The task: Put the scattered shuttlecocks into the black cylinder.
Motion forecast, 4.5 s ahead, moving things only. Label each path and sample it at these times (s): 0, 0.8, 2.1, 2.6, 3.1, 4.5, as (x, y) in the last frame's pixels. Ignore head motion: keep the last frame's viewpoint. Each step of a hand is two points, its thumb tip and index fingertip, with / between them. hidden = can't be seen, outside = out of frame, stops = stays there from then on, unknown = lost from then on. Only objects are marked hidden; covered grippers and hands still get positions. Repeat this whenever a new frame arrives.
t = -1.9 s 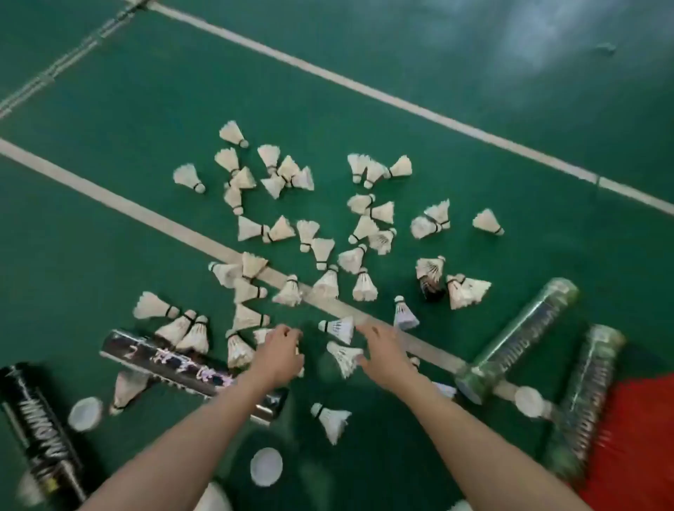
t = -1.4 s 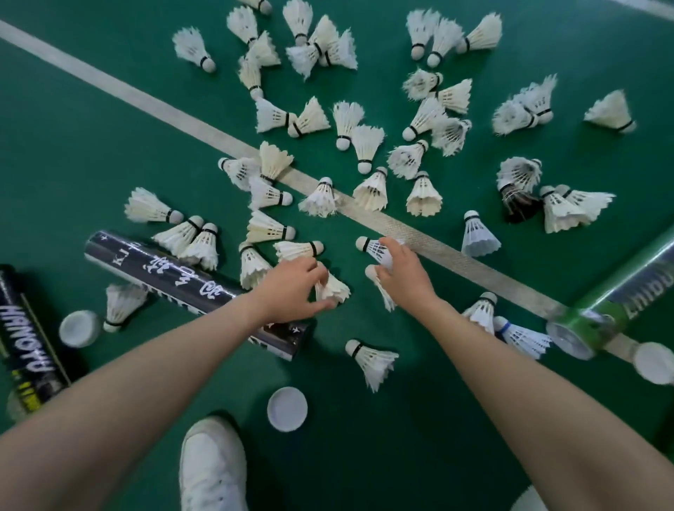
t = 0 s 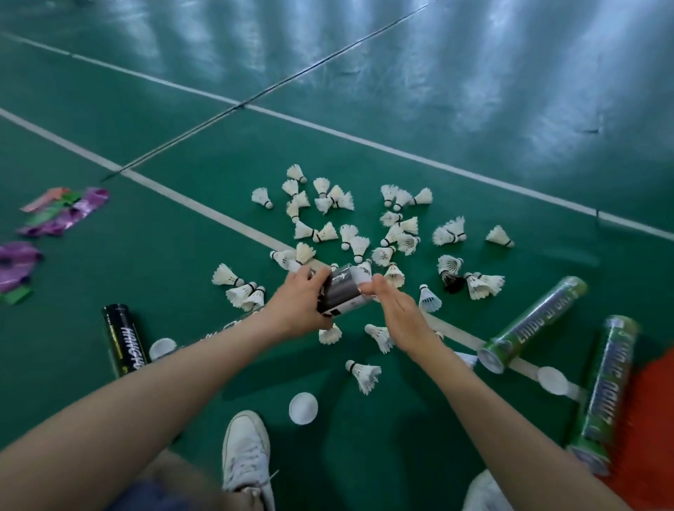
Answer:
black tube with white Chinese lettering: (269, 321) (265, 372) (250, 375) (255, 388) (272, 363) (257, 366)
white shuttlecock: (364, 375) (364, 375) (364, 375) (366, 360) (375, 296) hidden
left hand: (336, 318)/(332, 266) (332, 362)/(331, 327) (326, 366)/(324, 321) (321, 377)/(320, 336) (344, 347)/(335, 300) (308, 346)/(298, 313)
right hand: (376, 275)/(354, 292) (379, 331)/(378, 329) (375, 332)/(372, 326) (369, 359)/(365, 356) (384, 299)/(387, 281) (339, 324)/(332, 319)

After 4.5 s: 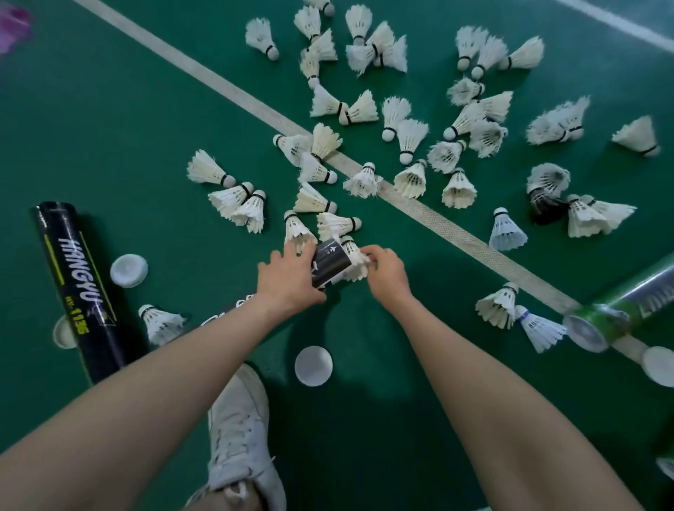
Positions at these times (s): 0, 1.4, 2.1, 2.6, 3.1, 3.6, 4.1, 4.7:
black tube with white Chinese lettering: (253, 311) (294, 351) (304, 270) (306, 260) (307, 276) (302, 361) (261, 309) (272, 306)
white shuttlecock: (337, 225) (337, 225) (337, 225) (337, 225) (337, 225) (337, 225) (337, 225) (364, 225)
white shuttlecock: (412, 179) (412, 179) (412, 179) (415, 172) (437, 204) hidden hidden hidden
left hand: (325, 295)/(313, 243) (437, 334)/(428, 242) (381, 265)/(369, 210) (360, 251)/(348, 204) (382, 275)/(369, 210) (398, 314)/(361, 230) (313, 286)/(287, 234) (319, 276)/(294, 237)
right hand: (372, 263)/(361, 253) (530, 279)/(481, 240) (418, 230)/(417, 216) (435, 204)/(428, 178) (465, 208)/(451, 219) (456, 255)/(407, 243) (356, 252)/(355, 224) (370, 228)/(370, 233)

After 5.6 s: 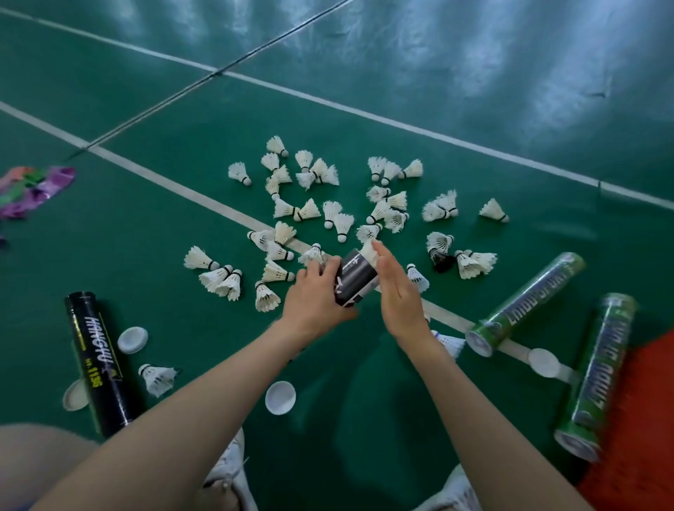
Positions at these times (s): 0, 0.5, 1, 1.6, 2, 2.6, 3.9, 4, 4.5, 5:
black tube with white Chinese lettering: (300, 327) (299, 297) (301, 300) (295, 310) (220, 330) (241, 320) (251, 334) (256, 333) (272, 316) (275, 313)
white shuttlecock: (277, 273) (277, 273) (277, 273) (277, 273) (277, 273) (277, 273) (329, 255) (333, 242) (346, 241) hidden
white shuttlecock: (379, 253) (379, 253) (378, 254) (365, 261) hidden hidden hidden hidden hidden hidden
left hand: (357, 307)/(339, 257) (345, 289)/(331, 253) (338, 289)/(328, 258) (338, 302)/(326, 259) (323, 313)/(316, 253) (276, 305)/(261, 270) (294, 311)/(279, 271) (304, 305)/(287, 261) (330, 301)/(314, 244) (329, 295)/(309, 246)
right hand: (380, 256)/(367, 239) (379, 256)/(381, 247) (374, 249)/(379, 248) (374, 254)/(368, 243) (343, 265)/(328, 252) (298, 283)/(296, 276) (343, 249)/(342, 250) (350, 244)/(350, 244) (361, 242)/(359, 244) (349, 252)/(336, 258)

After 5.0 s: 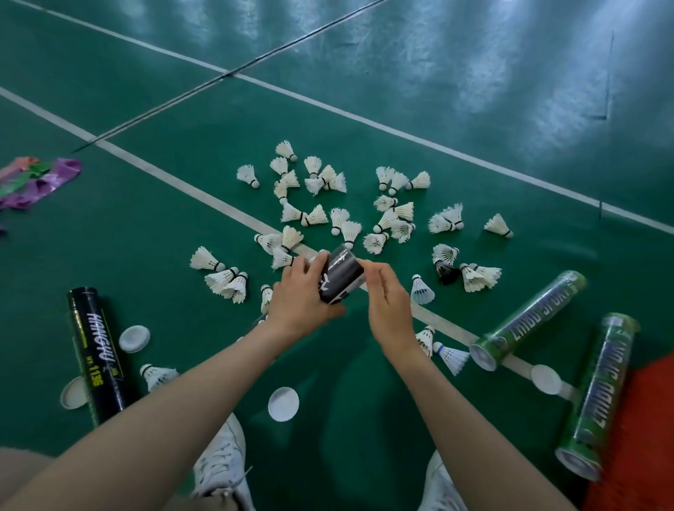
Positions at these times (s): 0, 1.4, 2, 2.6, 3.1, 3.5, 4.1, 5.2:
black tube with white Chinese lettering: (290, 319) (302, 302) (302, 312) (291, 311) (285, 294) (288, 284) (279, 294) (230, 324)
white shuttlecock: (351, 233) (351, 233) (351, 233) (351, 233) (351, 233) (351, 233) (350, 246) (335, 250)
left hand: (344, 304)/(326, 254) (341, 287)/(332, 257) (359, 289)/(346, 241) (344, 292)/(329, 236) (327, 278)/(316, 239) (324, 267)/(312, 244) (322, 269)/(311, 245) (316, 301)/(304, 245)
right hand: (369, 263)/(355, 268) (376, 242)/(375, 246) (385, 238)/(379, 226) (364, 253)/(361, 229) (341, 237)/(327, 239) (347, 237)/(354, 221) (354, 244)/(357, 234) (342, 246)/(342, 232)

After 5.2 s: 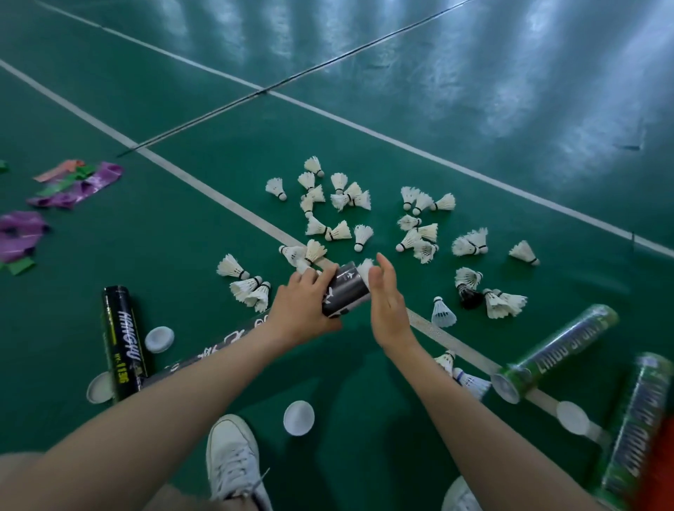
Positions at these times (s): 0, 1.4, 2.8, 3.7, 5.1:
black tube with white Chinese lettering: (258, 334) (284, 321) (344, 316) (305, 285) (293, 301)
left hand: (343, 318)/(333, 262) (327, 312)/(317, 273) (390, 312)/(374, 270) (366, 282)/(359, 235) (341, 274)/(331, 245)
right hand: (374, 266)/(373, 252) (372, 270)/(373, 273) (365, 263)/(383, 222) (385, 246)/(386, 240) (372, 237)/(375, 239)

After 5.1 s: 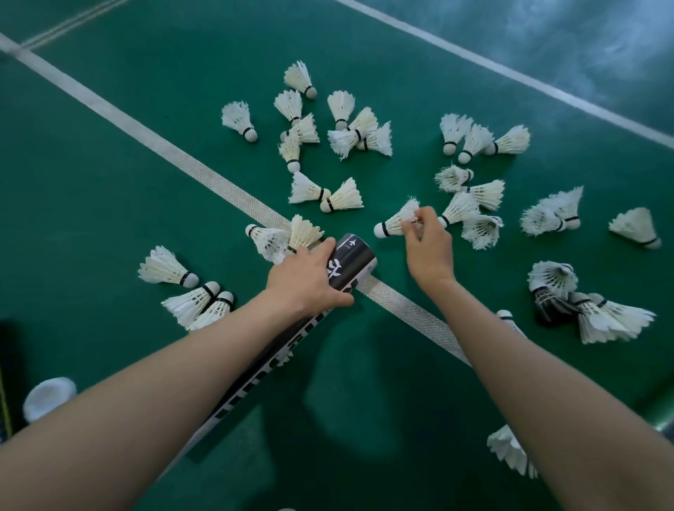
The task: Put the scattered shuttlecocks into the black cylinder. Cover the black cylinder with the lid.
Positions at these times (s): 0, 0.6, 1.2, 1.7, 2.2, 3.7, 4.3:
black tube with white Chinese lettering: (269, 346) (338, 481) outside outside outside outside outside
white round plastic lid: outside outside outside outside outside (411, 478) hidden
white shuttlecock: (398, 220) outside hidden outside outside hidden hidden
left hand: (352, 292)/(333, 233) (504, 402)/(456, 223) outside/(454, 471) outside/(442, 476) outside/(421, 499) outside/(299, 433) outside
right hand: (407, 218)/(410, 218) (673, 319)/(615, 244) unknown

